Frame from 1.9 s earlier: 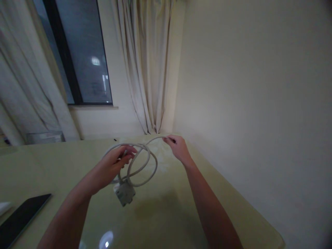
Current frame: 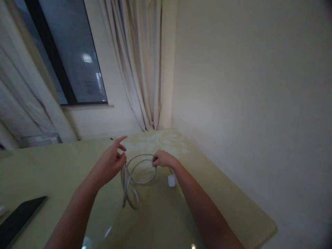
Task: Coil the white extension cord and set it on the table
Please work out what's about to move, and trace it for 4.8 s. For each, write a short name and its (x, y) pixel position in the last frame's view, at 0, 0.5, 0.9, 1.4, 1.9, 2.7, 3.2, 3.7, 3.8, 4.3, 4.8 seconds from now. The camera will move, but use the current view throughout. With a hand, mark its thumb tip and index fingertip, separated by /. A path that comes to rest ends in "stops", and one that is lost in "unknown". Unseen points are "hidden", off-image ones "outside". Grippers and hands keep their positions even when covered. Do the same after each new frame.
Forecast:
white extension cord: (139, 178) (134, 153) (129, 148) (131, 149) (135, 174) (148, 182) (140, 170) (131, 154) (129, 157) (124, 166) (123, 175)
left hand: (127, 154)/(128, 138) (114, 154)/(110, 147) (116, 142)/(113, 136) (122, 145)/(124, 135) (135, 162)/(142, 155) (145, 176)/(155, 158) (141, 156)/(142, 146) (126, 146)/(116, 143) (125, 147)/(117, 144) (123, 154)/(119, 150) (131, 158)/(132, 147)
right hand: (154, 165)/(153, 165) (156, 142)/(148, 140) (153, 141)/(144, 141) (152, 143)/(144, 143) (148, 151)/(148, 147) (149, 149)/(148, 145) (155, 142)/(152, 133) (144, 155)/(146, 148) (139, 160)/(143, 156) (122, 174)/(125, 170) (121, 182)/(124, 184)

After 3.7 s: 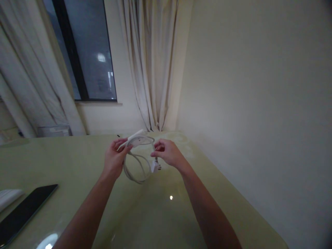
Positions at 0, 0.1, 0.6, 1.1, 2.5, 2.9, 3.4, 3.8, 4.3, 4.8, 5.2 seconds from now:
white extension cord: (137, 154) (136, 156) (129, 164) (128, 173) (91, 165) (99, 166) (92, 169) (118, 152) (135, 144) (141, 147) (151, 153)
left hand: (133, 145)/(124, 141) (132, 146)/(125, 142) (129, 153)/(125, 148) (136, 157)/(138, 146) (114, 164)/(118, 152) (105, 161)/(98, 165) (109, 179)/(113, 182) (119, 145)/(120, 149) (131, 134)/(132, 137) (126, 134)/(129, 138) (132, 149)/(135, 147)
right hand: (150, 155)/(153, 149) (145, 160)/(148, 156) (127, 172)/(130, 169) (125, 180)/(128, 183) (127, 184)/(128, 174) (140, 167)/(137, 166) (142, 164)/(140, 165) (145, 151)/(141, 156) (135, 159)/(138, 162) (170, 130)/(167, 133) (180, 122)/(177, 122)

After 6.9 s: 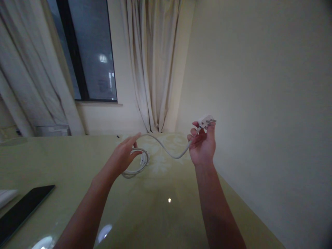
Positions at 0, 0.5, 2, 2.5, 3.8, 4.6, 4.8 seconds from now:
white extension cord: (149, 154) (152, 161) (162, 168) (162, 167) (148, 172) (142, 166) (145, 164)
left hand: (142, 151)/(142, 135) (144, 141)/(144, 150) (149, 150)/(147, 155) (153, 156)/(150, 157) (150, 150)/(147, 148) (142, 144)/(138, 137) (136, 141)/(136, 140)
right hand: (213, 120)/(201, 122) (169, 131)/(169, 126) (199, 123)/(205, 124) (181, 128)/(185, 128) (149, 151)/(146, 148) (153, 155)/(145, 150) (157, 156)/(147, 153)

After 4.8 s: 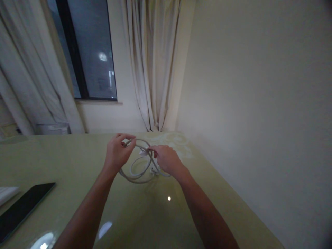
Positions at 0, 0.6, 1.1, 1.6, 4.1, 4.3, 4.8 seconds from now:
white extension cord: (144, 162) (142, 158) (144, 157) (153, 161) (151, 167) (146, 163) (145, 156)
left hand: (136, 139)/(135, 139) (130, 136)/(131, 141) (128, 138)/(129, 142) (128, 143)/(127, 145) (148, 163)/(145, 167) (137, 141)/(138, 148) (147, 137)/(147, 145)
right hand: (156, 154)/(147, 151) (152, 148)/(144, 142) (178, 127)/(176, 121) (261, 139)/(257, 135) unknown

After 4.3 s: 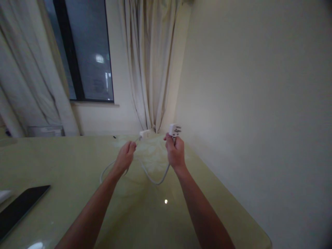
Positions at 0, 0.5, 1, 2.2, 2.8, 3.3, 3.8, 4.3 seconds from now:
white extension cord: (143, 163) (141, 157) (149, 155) (154, 171) (144, 161) (155, 158) (146, 162) (141, 152)
left hand: (134, 142)/(135, 149) (144, 138)/(144, 146) (145, 138)/(146, 146) (156, 151)/(153, 160) (144, 147)/(144, 153) (132, 142)/(131, 140) (109, 144)/(112, 139) (124, 130)/(122, 124)
right hand: (166, 134)/(164, 141) (138, 159)/(139, 160) (145, 145)/(147, 146) (159, 141)/(161, 133) (148, 141)/(149, 152) (203, 128)/(199, 130) (203, 124)/(196, 124) (157, 136)/(152, 137)

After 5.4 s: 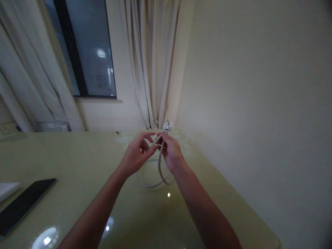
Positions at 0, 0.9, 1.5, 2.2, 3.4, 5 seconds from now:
white extension cord: (160, 159) (159, 159) (160, 153) (169, 161) (167, 168) (151, 172)
left hand: (156, 146)/(156, 135) (115, 138)/(113, 142) (137, 155)/(140, 152) (150, 216)/(165, 189) (155, 172)/(155, 171) unknown
right hand: (160, 130)/(159, 136) (201, 115)/(200, 131) (178, 131)/(185, 139) (182, 129)/(190, 138) (189, 128)/(194, 136) (201, 120)/(204, 130)

